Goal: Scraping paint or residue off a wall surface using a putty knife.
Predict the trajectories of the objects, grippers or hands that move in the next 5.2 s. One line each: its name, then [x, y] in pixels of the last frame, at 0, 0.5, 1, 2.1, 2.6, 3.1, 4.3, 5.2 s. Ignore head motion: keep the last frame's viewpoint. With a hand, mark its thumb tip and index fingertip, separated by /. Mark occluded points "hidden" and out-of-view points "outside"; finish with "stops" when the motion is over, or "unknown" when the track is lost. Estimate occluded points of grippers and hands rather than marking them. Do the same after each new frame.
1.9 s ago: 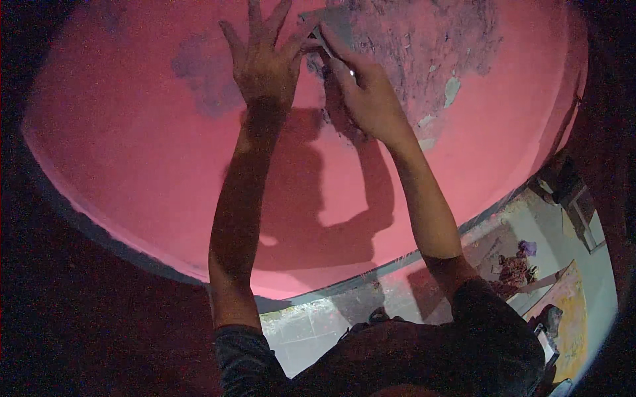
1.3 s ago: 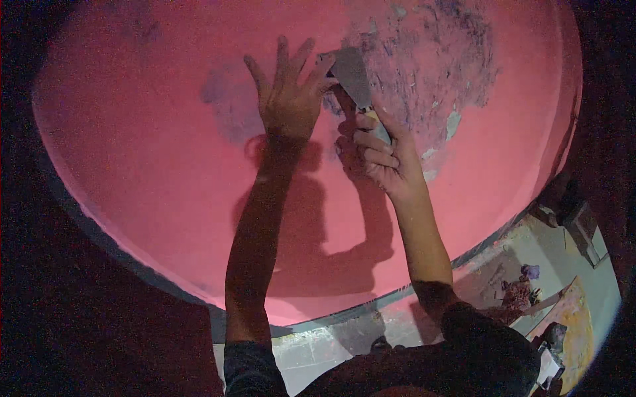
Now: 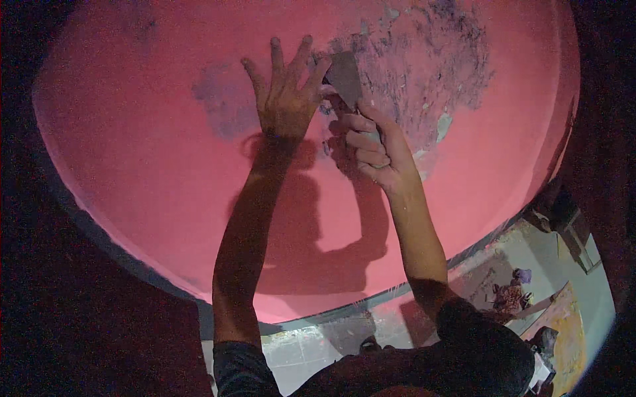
metal putty knife: [355, 104] [350, 97] [346, 93] [350, 78] [361, 91] [359, 76] [371, 72] [367, 49]
left hand: [327, 91]/[326, 58] [326, 91]/[321, 55] [324, 83]/[320, 50] [320, 64]/[321, 35] [332, 70]/[334, 39] [322, 52]/[330, 24] [328, 62]/[339, 35] [335, 23]/[345, 1]
right hand: [368, 105]/[368, 123] [363, 100]/[365, 120] [358, 96]/[361, 113] [361, 78]/[366, 99] [372, 87]/[375, 105] [368, 74]/[374, 93] [385, 68]/[387, 86] [377, 42]/[382, 58]

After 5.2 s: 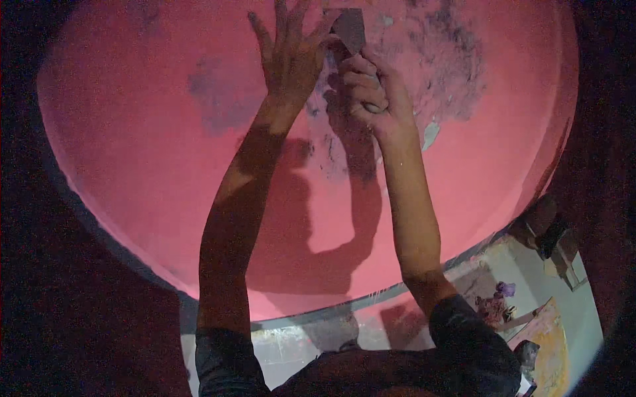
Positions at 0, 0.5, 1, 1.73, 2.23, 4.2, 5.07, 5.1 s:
metal putty knife: [357, 54] [423, 211] [459, 233] hidden hidden [374, 186] [324, 95] [311, 109]
left hand: [328, 26]/[339, 5] [311, 180]/[314, 158] [396, 292]/[408, 280] [351, 283]/[355, 276] [329, 272]/[322, 271] [226, 254]/[207, 242] [252, 260]/[226, 238] [251, 260]/[225, 238]
right hand: [367, 47]/[371, 63] [429, 215]/[419, 218] [459, 232]/[459, 236] [451, 273]/[448, 276] [444, 328]/[444, 325] [371, 214]/[377, 191] [330, 103]/[324, 75] [319, 121]/[305, 88]

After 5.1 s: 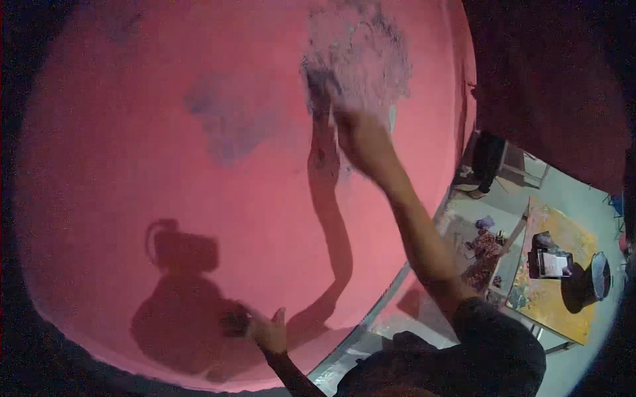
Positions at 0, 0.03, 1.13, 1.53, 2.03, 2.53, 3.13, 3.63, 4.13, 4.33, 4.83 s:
metal putty knife: [336, 98] [336, 109] [343, 56] [338, 28] [341, 25] [338, 16] [338, 28] [336, 24] [346, 27] [345, 25] [341, 20]
left hand: [284, 312]/[246, 304] [283, 313]/[244, 304] [290, 310]/[241, 302] [289, 310]/[242, 303] [293, 305]/[243, 299] [295, 297]/[249, 295] [288, 82]/[289, 51] [316, 17]/[319, 4] [344, 17]/outside [306, 5]/outside [318, 18]/outside
right hand: [342, 104]/[334, 79] [341, 121]/[331, 90] [343, 71]/[337, 62] [344, 44]/[341, 40] [347, 42]/[344, 39] [345, 37]/[345, 35] [345, 46]/[342, 40] [342, 43]/[338, 40] [336, 42]/[335, 30] [338, 24]/[337, 22] [346, 34]/[343, 23]

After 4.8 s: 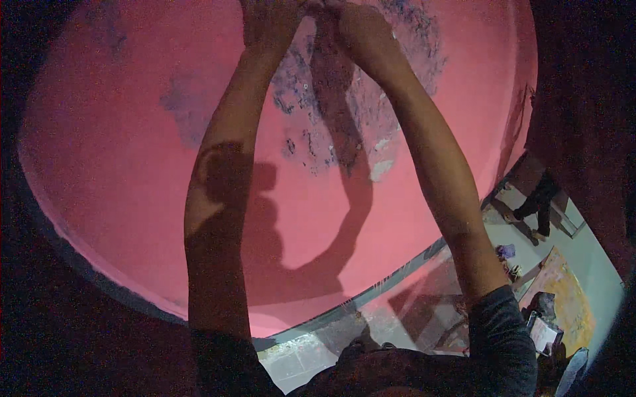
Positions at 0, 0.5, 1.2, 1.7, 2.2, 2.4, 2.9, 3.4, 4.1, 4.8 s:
metal putty knife: [329, 6] [334, 1] outside [328, 1] [327, 3] [325, 2] outside outside stops
left hand: [309, 4]/outside outside outside outside outside outside outside outside outside [302, 1]/outside
right hand: [327, 23]/[328, 10] [330, 10]/[318, 1] [329, 18]/[326, 6] [332, 11]/[326, 6] [338, 22]/[326, 11] [335, 8]/outside [320, 3]/outside [331, 10]/outside [326, 17]/outside [337, 12]/outside

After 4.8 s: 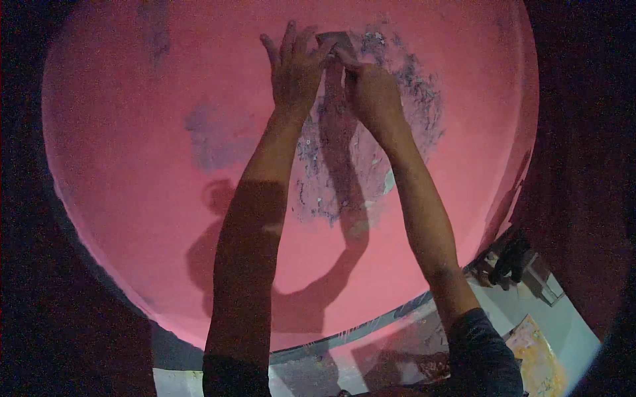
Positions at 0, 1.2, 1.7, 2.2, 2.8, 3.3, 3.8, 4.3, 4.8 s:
metal putty knife: [343, 56] [346, 56] [352, 64] [347, 45] [350, 59] [346, 51] [343, 43] [349, 46] [350, 40]
left hand: [323, 60]/[328, 42] [322, 51]/[339, 32] [336, 60]/[345, 36] [326, 46]/[339, 25] [347, 55]/[351, 26] [331, 39]/[339, 20] [333, 41]/[343, 25] [335, 45]/[344, 27] [330, 36]/[340, 21]
right hand: [349, 77]/[340, 55] [346, 76]/[346, 66] [354, 80]/[348, 57] [349, 57]/[345, 37] [352, 71]/[349, 54] [347, 50]/[350, 39] [344, 62]/[348, 57] [345, 55]/[346, 45] [352, 55]/[348, 39]

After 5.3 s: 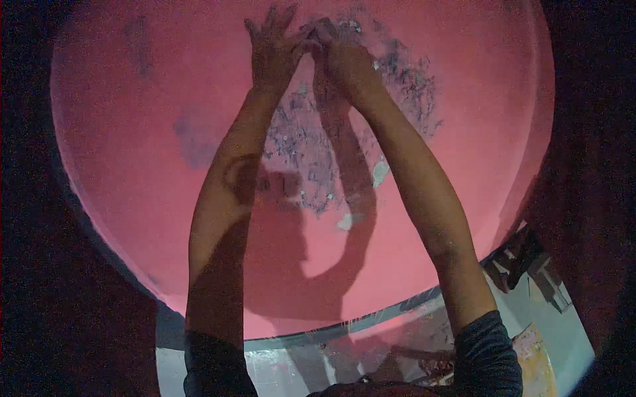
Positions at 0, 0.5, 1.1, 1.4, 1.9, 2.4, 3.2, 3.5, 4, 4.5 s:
metal putty knife: [324, 37] [314, 24] [327, 30] [328, 33] [323, 17] [329, 32] [423, 305] [437, 343] [416, 375] [403, 359]
left hand: [305, 44]/[315, 21] [306, 21]/[310, 6] [308, 38]/[315, 18] [312, 40]/[310, 22] [316, 10]/outside [307, 40]/[310, 21] [457, 110]/[455, 82] [372, 305]/[375, 300] [268, 365]/[279, 369] [382, 353]/[391, 352]
right hand: [316, 46]/[317, 30] [308, 24]/[316, 19] [319, 40]/[321, 29] [317, 44]/[322, 32] [325, 32]/[325, 24] [324, 43]/[320, 29] [413, 307]/[417, 305] [432, 347]/[432, 347] [398, 372]/[414, 371] [386, 373]/[405, 366]

